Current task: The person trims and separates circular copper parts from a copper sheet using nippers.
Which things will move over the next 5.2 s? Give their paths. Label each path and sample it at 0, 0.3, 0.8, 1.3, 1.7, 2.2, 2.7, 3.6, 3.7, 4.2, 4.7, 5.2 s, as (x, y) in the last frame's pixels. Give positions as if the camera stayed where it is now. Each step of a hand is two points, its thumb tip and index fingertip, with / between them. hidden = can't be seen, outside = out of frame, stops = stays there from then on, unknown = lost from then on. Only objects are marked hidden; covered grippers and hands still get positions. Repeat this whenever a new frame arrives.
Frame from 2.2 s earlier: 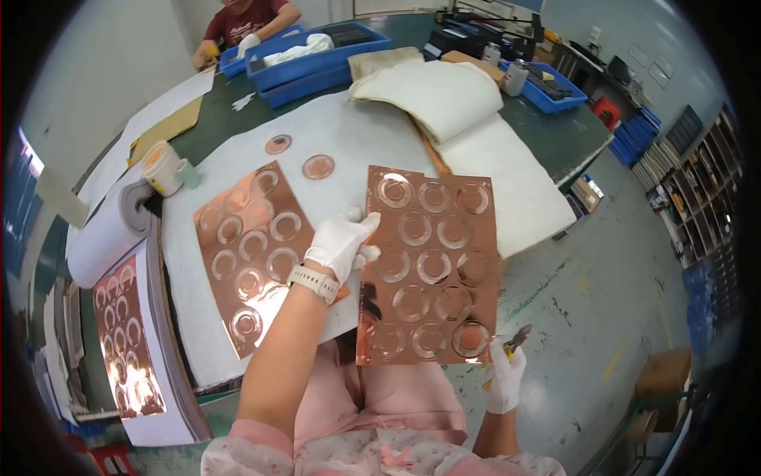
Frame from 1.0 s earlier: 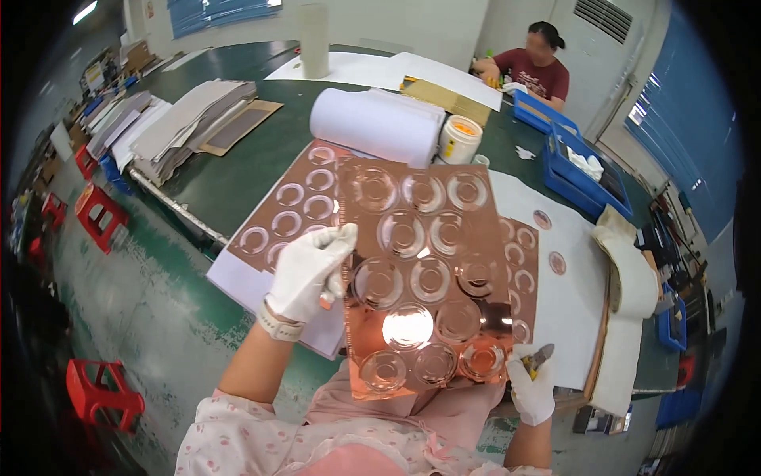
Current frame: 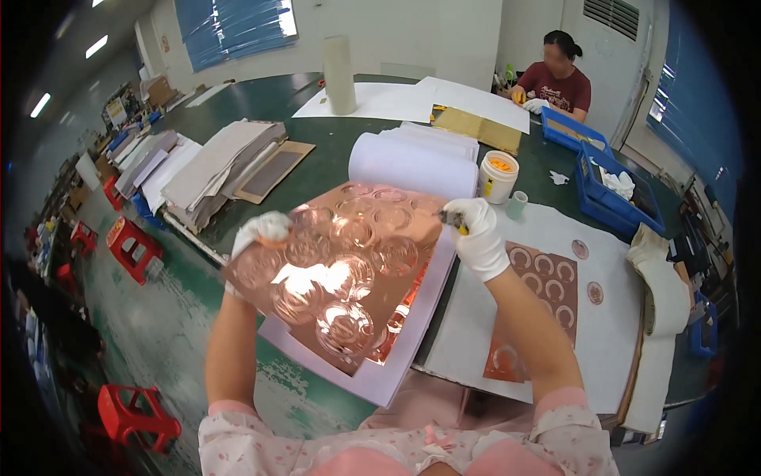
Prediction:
embossed copper sheet: (339, 271) (354, 274) (367, 274) (368, 275) (369, 280) (384, 278) (375, 277) (375, 277) (375, 277) hidden hidden hidden
embossed copper sheet: (541, 297) (541, 297) (541, 297) (541, 297) (541, 297) (541, 297) (541, 297) (541, 297) (541, 297) (541, 297) (543, 324) (529, 353)
yellow-handled nippers: (455, 221) (432, 245) (449, 235) (466, 279) (450, 288) (454, 294) (464, 368) (517, 410) (514, 413) (503, 420) (496, 435) (462, 461)
lavender-white paper sheet: (413, 164) (413, 164) (413, 164) (413, 164) (413, 164) (413, 164) (413, 164) (317, 166) (304, 213) (381, 325) stops
left hand: (263, 227)/(276, 231) (296, 268)/(297, 264) (292, 256)/(305, 240) (325, 231)/(320, 236) (333, 234)/(327, 241) (346, 226)/(336, 232) (345, 143)/(332, 165) (199, 228)/(201, 219) (181, 257)/(192, 248) (500, 347)/(467, 330) (511, 352)/(491, 354) (478, 392)/(470, 410)
right hand: (457, 221)/(454, 208) (441, 238)/(435, 231) (459, 234)/(454, 225) (454, 279)/(450, 273) (437, 284)/(430, 279) (442, 290)/(435, 287) (454, 370)/(442, 368) (502, 413)/(499, 410) (499, 415)/(496, 415) (491, 428)/(487, 426) (482, 440)/(478, 437) (449, 466)/(445, 465)

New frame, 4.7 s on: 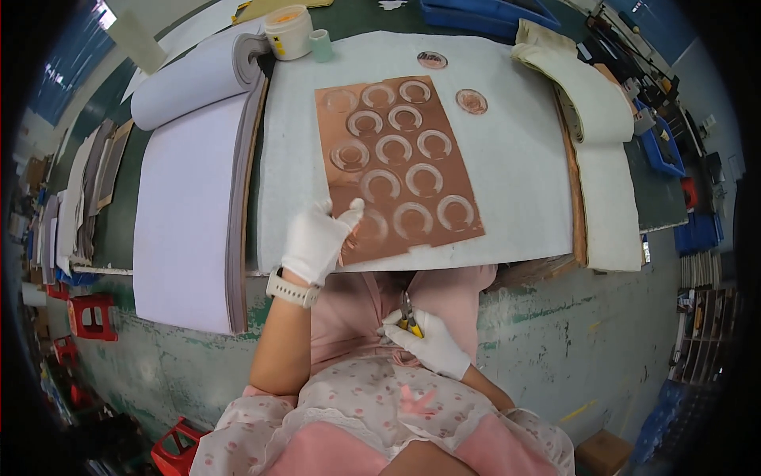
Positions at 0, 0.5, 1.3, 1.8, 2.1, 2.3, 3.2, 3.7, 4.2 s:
embossed copper sheet: (395, 161) (393, 202) (386, 206) (386, 205) (386, 205) (387, 204) (389, 203) (369, 214) (359, 212)
yellow-handled nippers: (409, 318) (387, 359) (389, 340) (391, 336) (395, 335) (396, 335) (395, 341) (461, 331) (458, 305)
left hand: (364, 211)/(343, 222) (342, 277)/(358, 298) (369, 286)/(365, 316) (371, 286)/(365, 317) (372, 284)/(360, 318) (372, 285)/(363, 318) (372, 284)/(368, 318) (305, 307)/(306, 310) (267, 313)/(257, 288)
right hand: (392, 330)/(390, 326) (371, 371)/(373, 368) (374, 363)/(386, 341) (374, 358)/(385, 334) (376, 355)/(396, 343) (376, 355)/(396, 342) (384, 355)/(389, 337) (436, 347)/(439, 341) (442, 307)/(436, 305)

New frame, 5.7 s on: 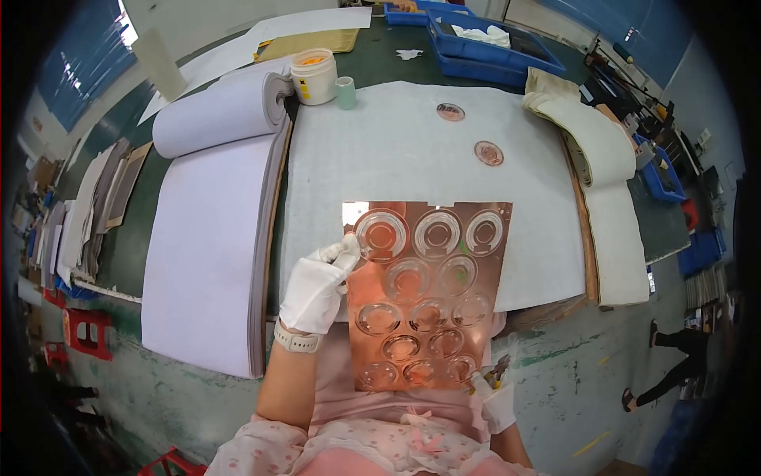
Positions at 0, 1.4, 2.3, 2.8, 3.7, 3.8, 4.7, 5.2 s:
embossed copper sheet: (426, 297) (437, 76) (396, 251) (396, 248) (396, 244) (396, 246) (391, 248) (389, 249)
yellow-handled nippers: (495, 375) (585, 211) (427, 373) (417, 363) (418, 366) (419, 366) (417, 359) (414, 359)
left hand: (356, 241)/(363, 253) (212, 128)/(219, 91) (343, 341)/(364, 343) (390, 336)/(398, 320) (384, 322)/(398, 321) (386, 321)/(399, 318) (378, 344)/(393, 311) (378, 343)/(390, 310)
right hand: (475, 376)/(478, 377) (567, 207)/(574, 193) (421, 404)/(427, 374) (401, 384)/(411, 364) (402, 393)/(420, 373) (403, 393)/(421, 372) (407, 383)/(413, 363) (408, 380)/(406, 359)

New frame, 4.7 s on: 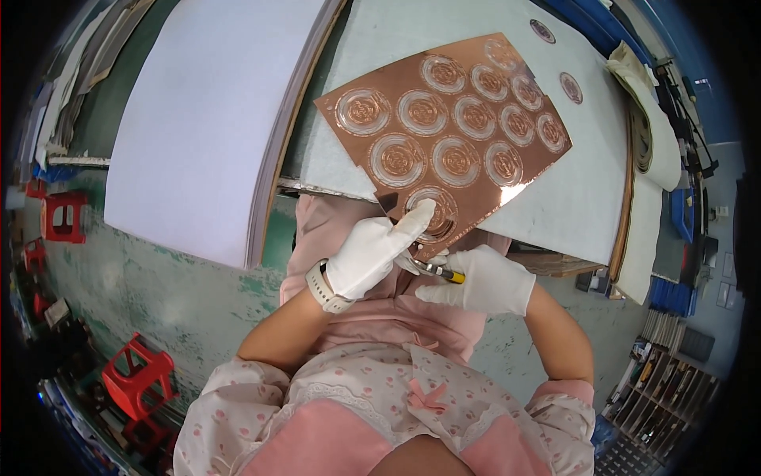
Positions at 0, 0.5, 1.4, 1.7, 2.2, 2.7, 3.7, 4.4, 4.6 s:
embossed copper sheet: (458, 133) (456, 133) (457, 134) (455, 133) (460, 135) (459, 136) (473, 198) outside (180, 10)
yellow-handled nippers: (444, 273) (442, 271) (445, 270) (440, 270) (478, 268) (449, 258) (493, 322) hidden (729, 186)
left hand: (401, 243)/(433, 207) (402, 241)/(434, 205) (409, 239)/(437, 212) (417, 234)/(437, 211) (433, 268)/(429, 295) (394, 193)/(378, 208) (395, 161)/(391, 153) unknown
right hand: (430, 298)/(434, 275) (433, 295)/(429, 268) (436, 294)/(436, 269) (432, 292)/(441, 272) (445, 285)/(447, 278) (427, 255)/(423, 258) (470, 313)/(478, 325) unknown

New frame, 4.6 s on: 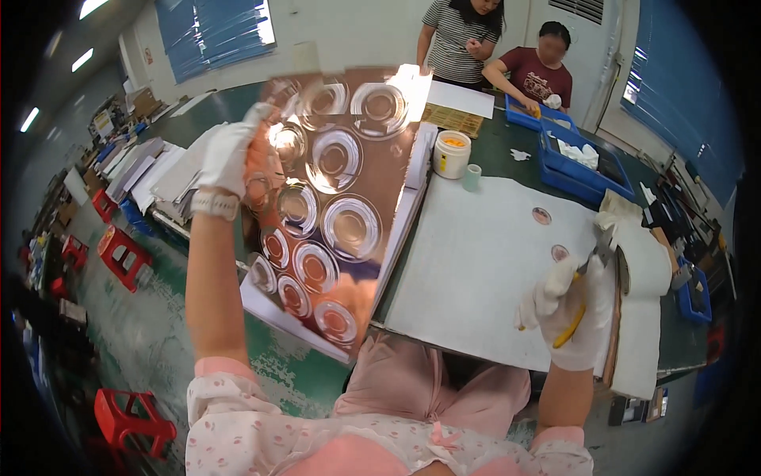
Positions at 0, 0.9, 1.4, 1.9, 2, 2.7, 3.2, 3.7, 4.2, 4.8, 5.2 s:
embossed copper sheet: (331, 202) (327, 249) (322, 241) (315, 254) (315, 254) (328, 257) (323, 254) (331, 192) stops
yellow-handled nippers: (585, 276) (550, 315) (550, 315) (531, 302) (513, 273) (413, 185) (403, 192) (429, 189) (535, 258) (531, 250) (512, 238)
cream paper sheet: (637, 345) (637, 345) (637, 345) (637, 345) (637, 345) (637, 345) (637, 345) (637, 345) (637, 345) (631, 349) (643, 249)
left hand: (257, 111)/(266, 118) (403, 225)/(385, 200) (407, 217)/(391, 201) (420, 218)/(395, 192) (423, 217)/(392, 189) (410, 217)/(382, 188) (405, 218)/(385, 188) (410, 220)/(388, 190) (517, 246)/(526, 215) (620, 368)/(624, 357) (642, 223)/(642, 215)
right hand: (603, 254)/(562, 287) (565, 300)/(548, 311) (559, 302)/(546, 309) (535, 283)/(520, 281) (510, 258)/(502, 263) (400, 182)/(406, 183) (399, 188)/(405, 190) (419, 184)/(422, 189) (536, 242)/(529, 250) (534, 234)/(525, 245) (507, 235)/(497, 237)

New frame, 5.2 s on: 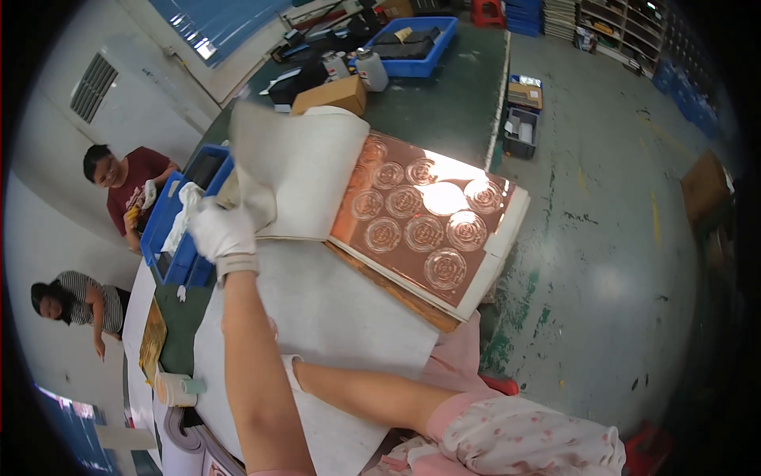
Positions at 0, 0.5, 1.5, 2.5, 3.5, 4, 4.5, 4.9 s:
embossed copper sheet: (419, 214) (419, 214) (416, 206) (410, 187) (172, 456) (315, 449) (312, 456) (319, 447)
yellow-handled nippers: (248, 373) (241, 372) (240, 371) hidden (280, 307) (386, 403) (468, 454) (455, 445)
left hand: (233, 195)/(226, 189) (468, 287)/(455, 236) (491, 216)/(479, 186) (470, 199)/(458, 197) outside outside outside outside
right hand: (250, 362)/(253, 368) (281, 353)/(281, 359) (285, 324)/(284, 330) (263, 338)/(261, 343) (281, 290)/(273, 302) (337, 317)/(335, 317) (456, 421)/(461, 427) (444, 444)/(455, 450)

